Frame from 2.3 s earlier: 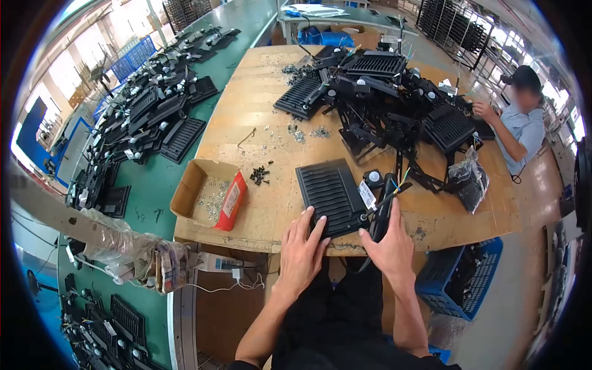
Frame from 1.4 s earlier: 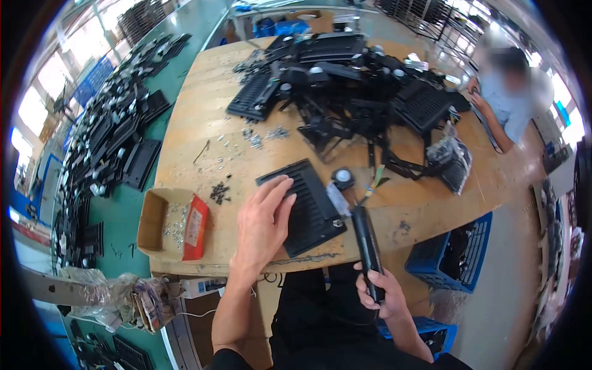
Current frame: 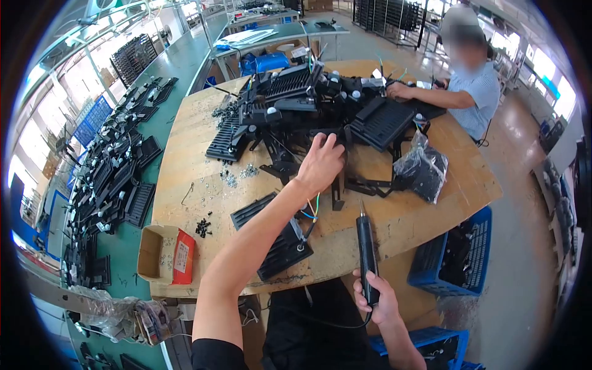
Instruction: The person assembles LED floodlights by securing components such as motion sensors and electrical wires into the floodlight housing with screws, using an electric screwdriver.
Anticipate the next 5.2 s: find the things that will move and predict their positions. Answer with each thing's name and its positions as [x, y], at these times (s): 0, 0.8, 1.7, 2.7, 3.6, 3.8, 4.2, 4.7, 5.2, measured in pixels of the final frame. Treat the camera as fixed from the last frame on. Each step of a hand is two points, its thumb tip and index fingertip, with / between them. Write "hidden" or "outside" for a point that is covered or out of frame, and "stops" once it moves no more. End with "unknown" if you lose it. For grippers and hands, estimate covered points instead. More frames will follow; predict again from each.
black U-shaped metal bracket: hidden hidden hidden [308, 137] [328, 130] [318, 119] [308, 114] [298, 112] [258, 96]
left hand: [334, 166]/[336, 161] [308, 148]/[322, 128] [309, 165]/[307, 154] [295, 145]/[295, 141] [318, 126]/[315, 117] [313, 123]/[312, 118] [316, 115]/[313, 113] [310, 113]/[313, 103] [279, 77]/[279, 96]

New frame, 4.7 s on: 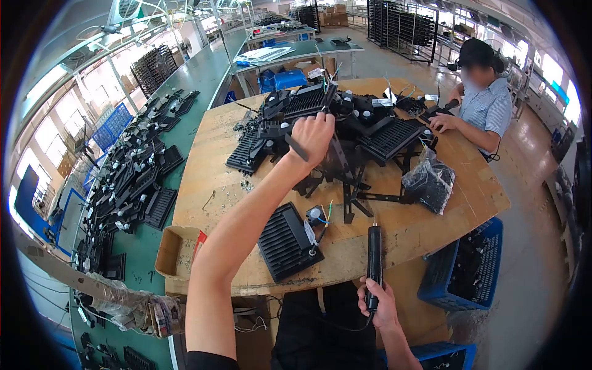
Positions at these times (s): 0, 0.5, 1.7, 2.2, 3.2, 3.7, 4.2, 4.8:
black electric screwdriver: [374, 265] [374, 265] [355, 286] [354, 287] [317, 311] [313, 318] [314, 321] [334, 312]
black U-shaped metal bracket: [313, 129] [277, 115] [259, 238] [258, 238] [263, 241] stops
left hand: [324, 130]/[326, 121] [295, 99]/[295, 115] [252, 222]/[247, 232] [266, 250]/[253, 239] [252, 264]/[260, 263] [260, 269]/[269, 274] [267, 278]/[272, 282] [229, 225]/[230, 221]
right hand: [370, 280]/[364, 281] [370, 279]/[363, 280] [351, 306]/[349, 301] [351, 305]/[352, 292] [323, 342]/[329, 308] [321, 350]/[322, 311] [327, 352]/[319, 326] [335, 340]/[343, 307]

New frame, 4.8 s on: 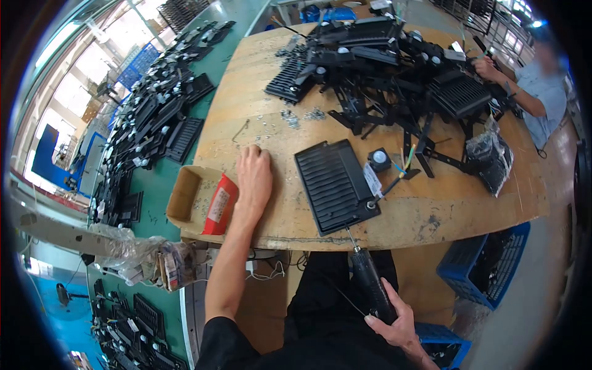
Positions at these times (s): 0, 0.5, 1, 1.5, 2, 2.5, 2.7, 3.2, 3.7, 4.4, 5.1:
black floodlight with motion sensor: [338, 186] [338, 186] [338, 186] [338, 186] [338, 186] [338, 186] [338, 186] [341, 187] [340, 187] [344, 217] [347, 180]
black electric screwdriver: [373, 285] [377, 285] [375, 282] [366, 283] [366, 283] [371, 279] [380, 283] [380, 277] [389, 275] [409, 295] [391, 266]
black U-shaped metal bracket: [304, 185] [304, 185] [312, 189] [289, 182] [289, 182] [291, 193] [308, 198] [311, 199] [310, 198] [316, 233] [375, 174]
left hand: [263, 161]/[264, 157] [292, 139]/[293, 137] [318, 133]/[319, 133] [332, 217]/[335, 212] [329, 222]/[336, 216] [291, 148]/[294, 140] [308, 147]/[314, 138] [346, 154]/[347, 137] [353, 167]/[357, 156] [354, 207]/[358, 182] [323, 204]/[313, 193]
right hand: [367, 319]/[383, 280] [372, 319]/[387, 283] [375, 316]/[380, 283] [361, 318]/[375, 281] [360, 320]/[374, 282] [365, 314]/[380, 278] [372, 316]/[387, 282] [381, 310]/[383, 278] [408, 293]/[383, 280] [410, 324]/[406, 298] [383, 295]/[392, 264]

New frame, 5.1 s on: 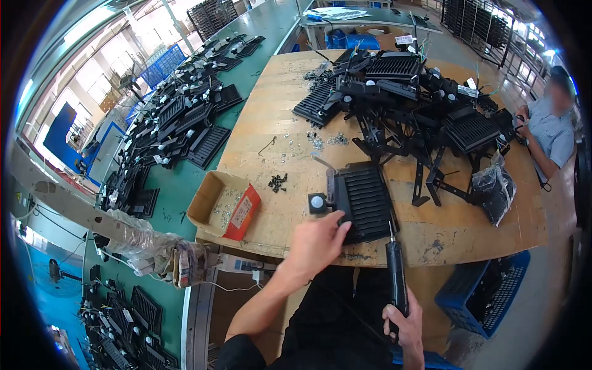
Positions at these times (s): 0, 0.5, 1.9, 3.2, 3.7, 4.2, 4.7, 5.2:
black electric screwdriver: [397, 282] [399, 273] [359, 311] [392, 299] [382, 296] [380, 295] [380, 293] [376, 292]
left hand: [343, 220]/[335, 210] [307, 139]/[309, 137] [324, 252]/[328, 252] [280, 163]/[281, 160] [365, 232]/[368, 227] [366, 236]/[370, 232] [387, 185]/[387, 174] [387, 185]/[384, 169]
right hand: [388, 307]/[397, 281] [389, 297]/[394, 286] [357, 343]/[376, 299] [383, 328]/[396, 296] [378, 325]/[387, 296] [376, 325]/[384, 295] [373, 322]/[387, 292] [369, 319]/[379, 295]

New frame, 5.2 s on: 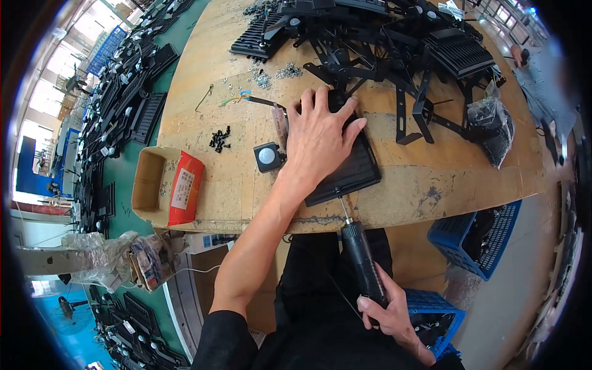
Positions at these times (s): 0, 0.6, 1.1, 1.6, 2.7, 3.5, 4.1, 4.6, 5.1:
black floodlight with motion sensor: [334, 153] [333, 150] [333, 147] [331, 202] hidden hidden hidden hidden hidden
black electric screwdriver: [364, 263] [363, 267] [405, 279] [416, 275] [358, 259] [309, 194] [341, 174] [349, 158] [425, 170]
left hand: [361, 121]/[353, 99] [360, 122]/[355, 104] [387, 170]/[362, 128] [348, 264]/[355, 240] [124, 361]/[118, 359] [101, 264]/[101, 273] [91, 223]/[92, 226] [71, 280]/[77, 284] unknown
right hand: [359, 301]/[368, 263] [377, 296]/[355, 271] [400, 314]/[400, 281] [411, 294]/[410, 270] [355, 265]/[359, 263] [289, 218]/[307, 186] [316, 209]/[338, 182] [325, 211]/[347, 173] [405, 213]/[413, 174]

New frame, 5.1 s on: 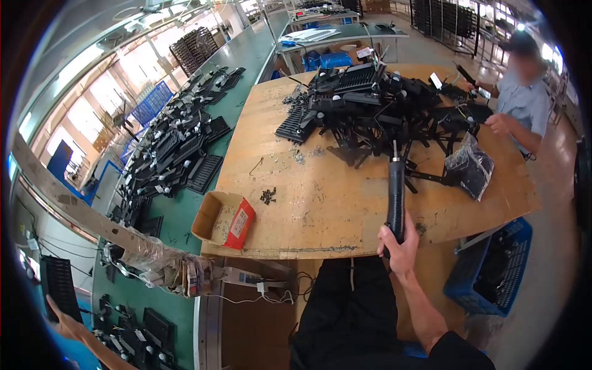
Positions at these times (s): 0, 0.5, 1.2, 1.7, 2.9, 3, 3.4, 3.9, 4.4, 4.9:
black electric screwdriver: [396, 202] [437, 191] [444, 187] [443, 189] [437, 194] [440, 203] [423, 260] [402, 259] [407, 267] [379, 292]
black floodlight with motion sensor: [61, 289] [328, 241] [352, 224] [352, 224] [352, 224] [352, 224] [352, 224] [351, 211] stops
black U-shaped metal bracket: hidden hidden [399, 148] [410, 154] [322, 217] [317, 217] [321, 205] [326, 208] [328, 216] [328, 216]
right hand: [385, 227]/[391, 207] [427, 206]/[433, 191] [430, 202]/[444, 189] [431, 201]/[443, 188] [428, 208]/[434, 195] [431, 218]/[435, 206] [413, 278]/[421, 261] [392, 278]/[401, 261] [394, 290]/[402, 275] [368, 323]/[383, 288]

